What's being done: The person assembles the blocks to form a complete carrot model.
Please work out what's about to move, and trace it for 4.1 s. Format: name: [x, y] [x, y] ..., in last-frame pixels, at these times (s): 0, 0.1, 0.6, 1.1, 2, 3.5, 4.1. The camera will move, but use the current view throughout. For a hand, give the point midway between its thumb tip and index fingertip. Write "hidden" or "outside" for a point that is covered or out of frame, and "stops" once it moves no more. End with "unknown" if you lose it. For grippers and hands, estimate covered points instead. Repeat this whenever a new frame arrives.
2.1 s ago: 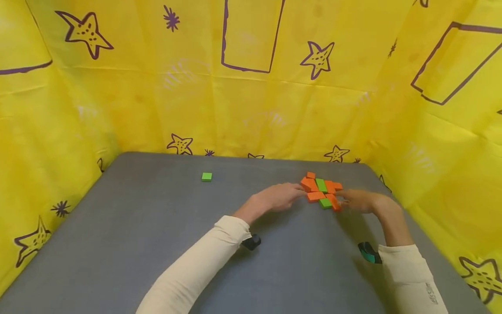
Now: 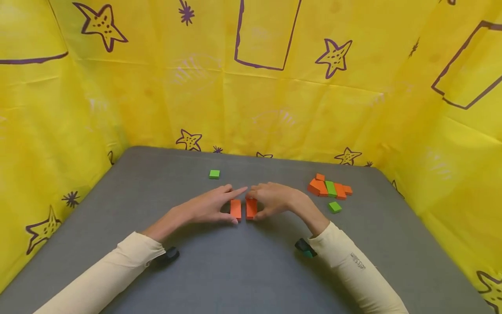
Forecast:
orange rectangular block: [340, 190] [340, 190] [340, 190] [340, 190] [340, 190] [341, 181] [294, 191]
left hand: [240, 207] [240, 208] [241, 206] [241, 205] [236, 227] [235, 224] [235, 222]
right hand: [247, 212] [245, 214] [240, 218] [241, 215] [319, 167] [338, 190] [293, 201]

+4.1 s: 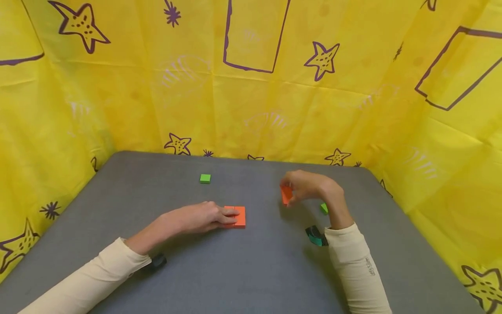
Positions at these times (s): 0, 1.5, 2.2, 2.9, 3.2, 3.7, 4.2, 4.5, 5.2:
orange rectangular block: [286, 194] [252, 213] stops
small orange square block: [339, 190] [339, 190] [337, 190] [336, 190] [336, 190] [329, 182] [252, 224] [243, 230] [238, 229]
right hand: [285, 204] [246, 220] [281, 182] [332, 195] [331, 196] [325, 187] [249, 222] [236, 228] [235, 228]

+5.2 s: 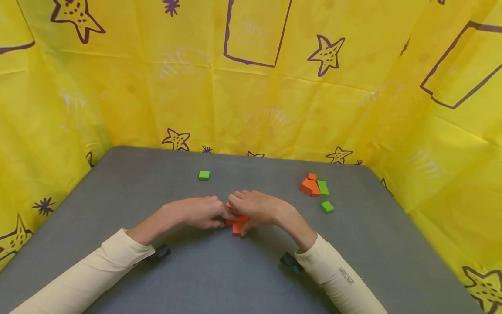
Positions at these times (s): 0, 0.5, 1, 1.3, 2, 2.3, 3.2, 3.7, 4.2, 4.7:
small orange square block: [312, 176] [312, 176] hidden hidden hidden [334, 176] [265, 218] [249, 227] stops
right hand: [235, 227] [236, 220] [280, 174] [311, 179] [334, 186] [329, 176] [263, 223] [242, 231] [242, 230] [242, 227]

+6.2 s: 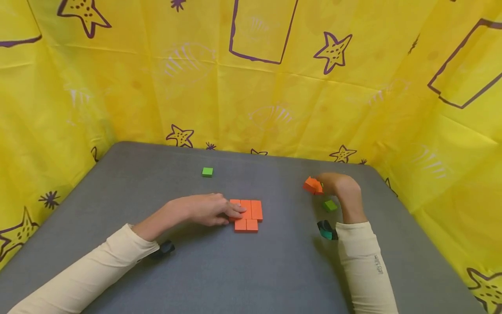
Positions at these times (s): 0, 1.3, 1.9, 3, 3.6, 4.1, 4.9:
orange rectangular block: [318, 187] [317, 188] [325, 195] [265, 219] [243, 236] stops

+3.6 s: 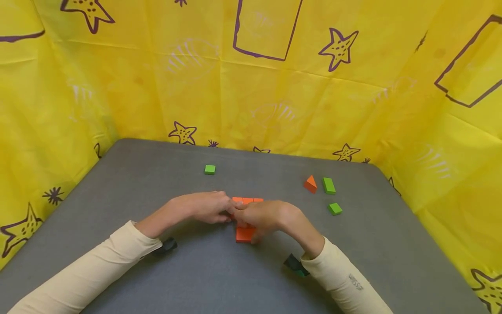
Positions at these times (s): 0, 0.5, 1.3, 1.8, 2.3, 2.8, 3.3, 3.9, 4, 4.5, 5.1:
orange triangular block: [311, 184] [311, 184] [311, 184] [311, 184] [308, 184] [309, 190] [307, 195] [272, 217] [268, 222] [244, 244] [244, 244]
right hand: [239, 234] [239, 237] [255, 206] [302, 183] [302, 187] [305, 191] [300, 196] [263, 219] [258, 225] [240, 247] [242, 251]

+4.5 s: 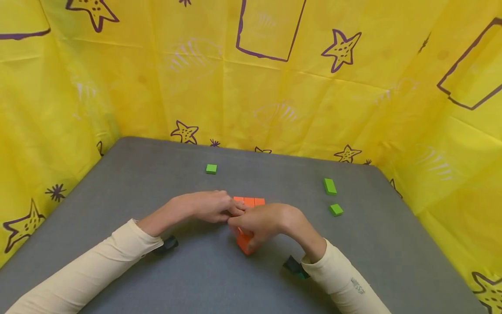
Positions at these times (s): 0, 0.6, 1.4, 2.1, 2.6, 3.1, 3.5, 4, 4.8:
green rectangular block: [329, 186] [329, 186] [329, 186] [329, 186] [329, 187] [317, 182] [273, 178] [249, 193] [249, 193]
right hand: [242, 246] [243, 250] [244, 248] [302, 179] [323, 196] [317, 189] [276, 183] [251, 194] [253, 196]

